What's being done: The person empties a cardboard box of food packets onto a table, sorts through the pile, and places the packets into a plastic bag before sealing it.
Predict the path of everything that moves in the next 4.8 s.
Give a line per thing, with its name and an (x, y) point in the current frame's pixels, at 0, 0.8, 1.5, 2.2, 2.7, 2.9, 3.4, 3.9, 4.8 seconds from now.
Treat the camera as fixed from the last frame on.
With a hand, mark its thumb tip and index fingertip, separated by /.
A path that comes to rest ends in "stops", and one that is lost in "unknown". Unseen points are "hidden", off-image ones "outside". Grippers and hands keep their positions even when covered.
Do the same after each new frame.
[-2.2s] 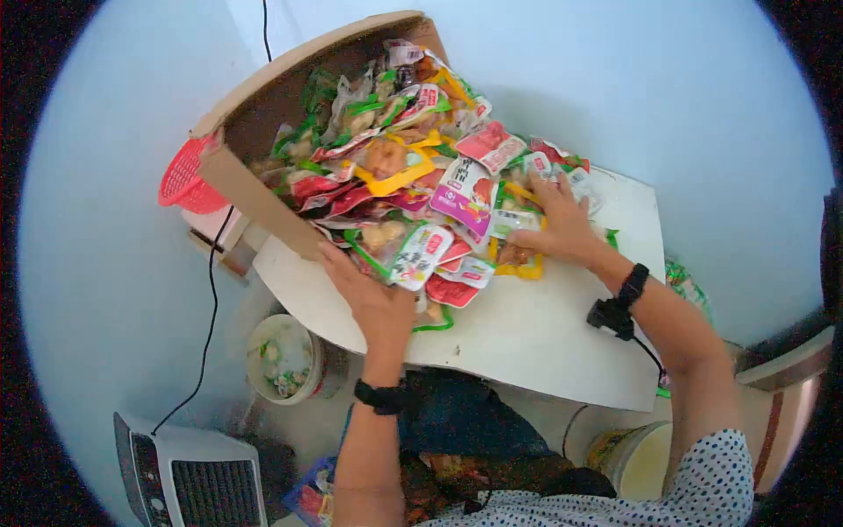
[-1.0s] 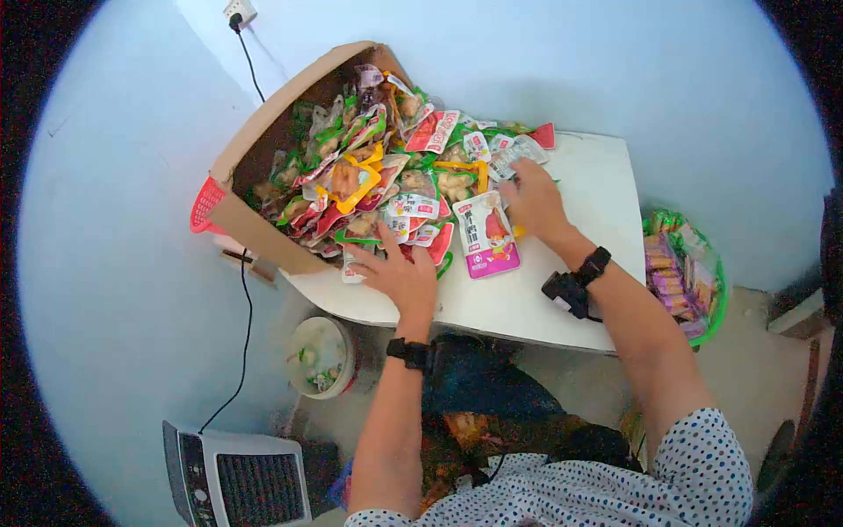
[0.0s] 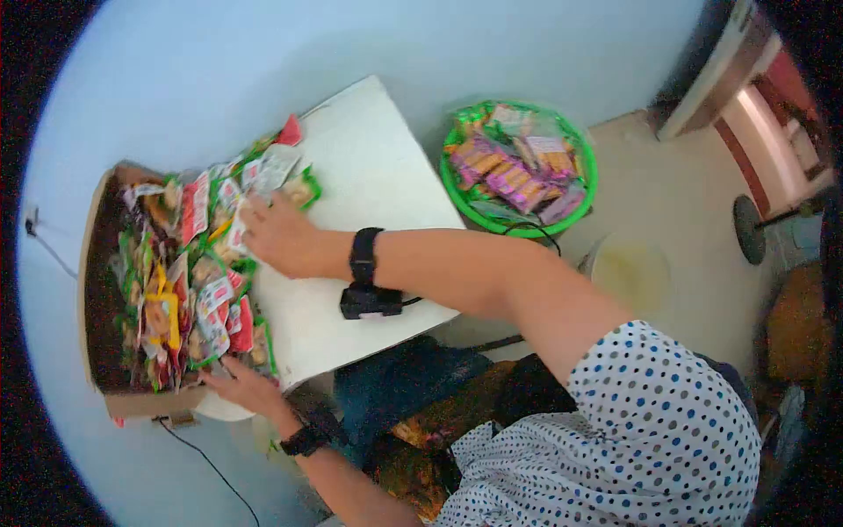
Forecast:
green basket of biscuit packs: (518, 169) (518, 169) (518, 169) (518, 169) (518, 169) (518, 169) (518, 169) (518, 169) (453, 194)
white and purple food packet: (242, 229) (280, 259) (253, 284) (270, 258) (275, 245) (269, 274) (232, 298) stops
left hand: (227, 353)/(202, 367) (223, 358)/(200, 370) (229, 355)/(207, 370) (366, 509)/(349, 511) (472, 487)/(467, 481) (452, 488)/(448, 484) (456, 494)/(456, 491) (437, 492)/(435, 491) (331, 283)/(310, 248)
right hand: (269, 252)/(255, 235) (257, 232)/(256, 219) (269, 227)/(274, 216) (296, 173)/(286, 161) (310, 161)/(302, 147) (300, 190)/(295, 179) (324, 169)/(315, 148) (599, 156)/(603, 144) (523, 222)/(513, 218)

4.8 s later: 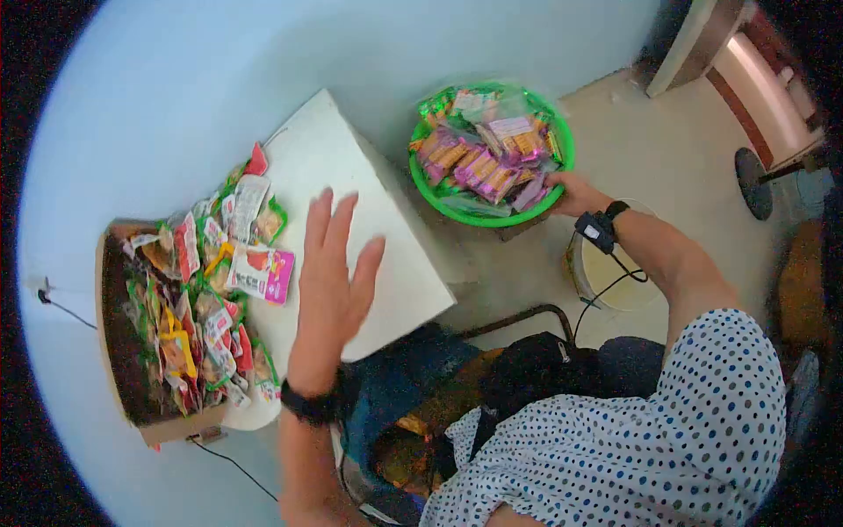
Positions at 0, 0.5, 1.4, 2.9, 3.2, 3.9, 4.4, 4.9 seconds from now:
green basket of biscuit packs: (491, 154) (496, 140) (580, 71) (608, 147) (544, 197) stops
white bucket with yellow label: (614, 263) (614, 263) (614, 263) (614, 263) (614, 263) (583, 309) (590, 267) (619, 131)
left hand: (371, 244)/(348, 200) (363, 144)/(332, 118) (366, 129)/(337, 108) (359, 116)/(333, 98) (331, 160)/(303, 145) (299, 337)/(259, 287) (292, 349)/(247, 306) (283, 453)/(248, 445)
right hand: (548, 193)/(538, 186) (545, 190)/(534, 182) (609, 149)/(605, 141) (622, 175)/(625, 177) (630, 250)/(640, 243) (609, 335)/(605, 342) (642, 273)/(643, 279) (721, 141)/(723, 149)

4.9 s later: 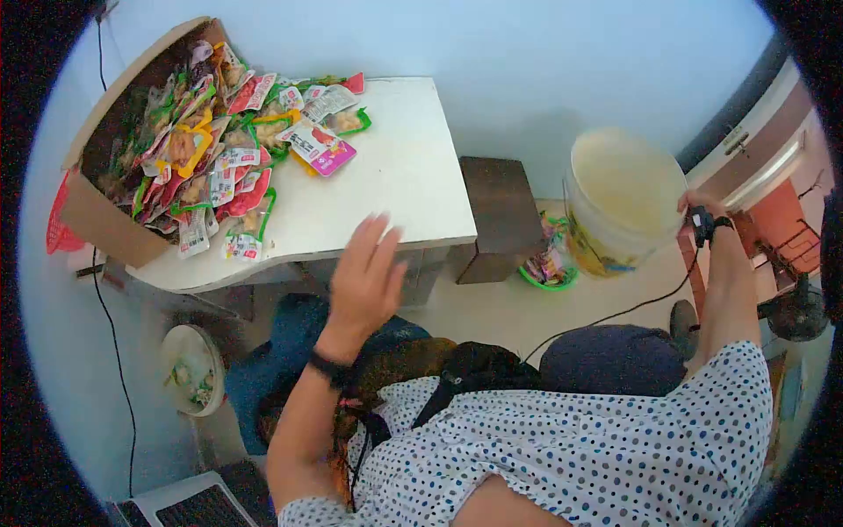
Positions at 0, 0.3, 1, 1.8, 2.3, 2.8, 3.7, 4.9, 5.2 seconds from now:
white bucket with yellow label: (623, 200) (542, 171) (526, 156) (551, 104) stops
dark teal cloth: (290, 345) (307, 339) (306, 340) (317, 358) (337, 353) stops
left hand: (396, 265)/(391, 230) (288, 419)/(259, 399) (261, 439)/(250, 429) (275, 441)/(263, 433) (220, 273)/(175, 255) (213, 223)/(167, 218) (210, 219)/(159, 216) (206, 229)/(157, 216) (177, 232)/(138, 238)
right hand: (678, 213)/(679, 221) (600, 191)/(592, 190) (576, 149)/(590, 145) (443, 157)/(438, 142) (318, 125)/(322, 122) (210, 195)/(193, 138) (255, 122)/(232, 111) (209, 106)/(188, 68) (157, 208)/(116, 192)

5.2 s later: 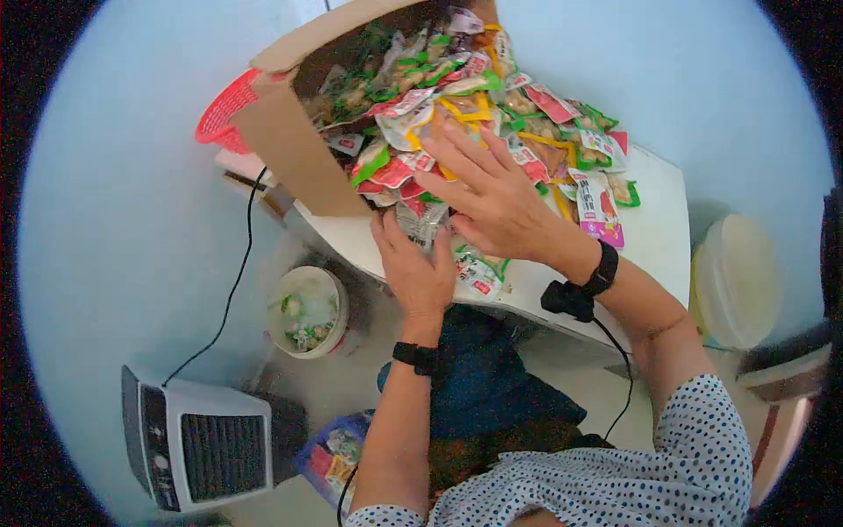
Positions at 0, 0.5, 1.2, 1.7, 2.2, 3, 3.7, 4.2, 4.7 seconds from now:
bunch of assorted food packets: (428, 138) (426, 141) (469, 112) (521, 96) (571, 109) (562, 115) (557, 105) (562, 103) (556, 107)
red food packet: hidden hidden hidden (464, 128) (464, 128) (473, 115) (490, 56) (525, 86) (516, 106)
left hand: (442, 230)/(391, 208) (441, 231)/(386, 205) (447, 224)/(396, 196) (448, 222)/(402, 189) (455, 224)/(406, 189) (492, 176)/(523, 128) (525, 87)/(524, 69) (550, 142)/(567, 93) (503, 163)/(491, 129)
right hand: (458, 213)/(428, 174) (408, 187)/(367, 157) (489, 142)/(446, 107) (544, 116)/(535, 84) (592, 145)/(603, 108) (595, 137)/(619, 109) (604, 143)/(626, 110) (585, 150)/(624, 101) (582, 136)/(599, 113)

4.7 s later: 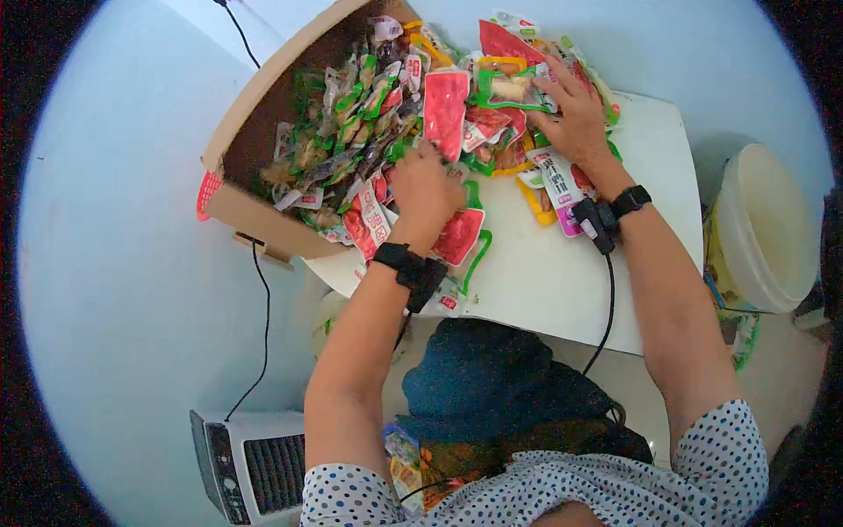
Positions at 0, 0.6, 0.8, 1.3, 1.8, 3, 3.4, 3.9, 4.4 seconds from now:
bunch of assorted food packets: (514, 90) (521, 80) (528, 81) (526, 82) (527, 85) stops
red food packet: (445, 112) (510, 102) (534, 105) (536, 119) (522, 186) stops
left hand: (452, 175)/(428, 146) (498, 146)/(469, 97) (518, 143)/(494, 90) (509, 162)/(505, 108) (465, 115)/(443, 109) (454, 57)/(455, 53) (424, 74)/(422, 73) (429, 72)/(419, 74) (437, 86)/(438, 80)
right hand: (530, 114)/(538, 81) (543, 91)/(555, 63) (556, 83)/(564, 62) (555, 83)/(565, 65) (551, 86)/(568, 65) (545, 94)/(566, 66) stops

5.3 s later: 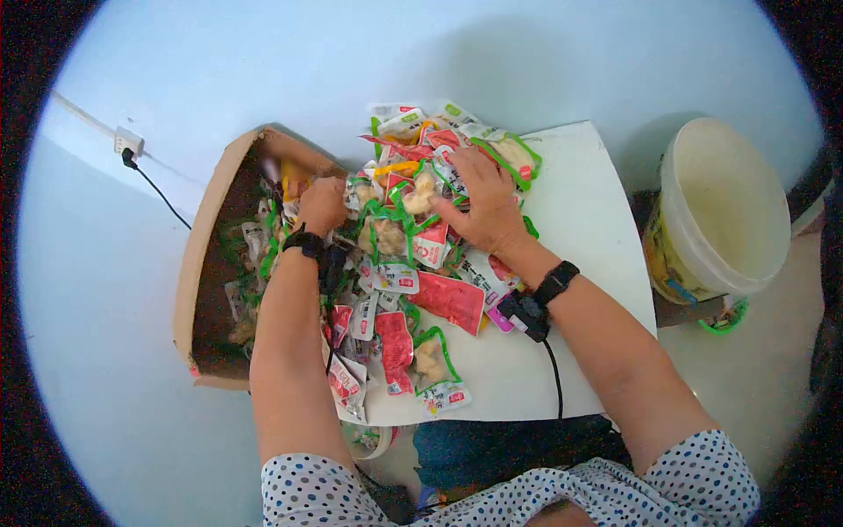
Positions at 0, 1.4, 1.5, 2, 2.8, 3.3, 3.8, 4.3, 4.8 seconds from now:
clear zip plastic bag: hidden (336, 195) (328, 204) (342, 401) (435, 450) (451, 443) (474, 430) (479, 443) (458, 429)
crumpled bundle of clear plastic bags: hidden (309, 160) (305, 162) (341, 187) (341, 187) (341, 187) hidden hidden hidden
left hand: (336, 202)/(337, 193) (330, 225)/(329, 209) (313, 235)/(308, 218) (305, 408)/(306, 358) (420, 466)/(413, 453) (425, 448)/(412, 436) (441, 465)/(446, 442) (429, 461)/(466, 453) (427, 457)/(431, 448)

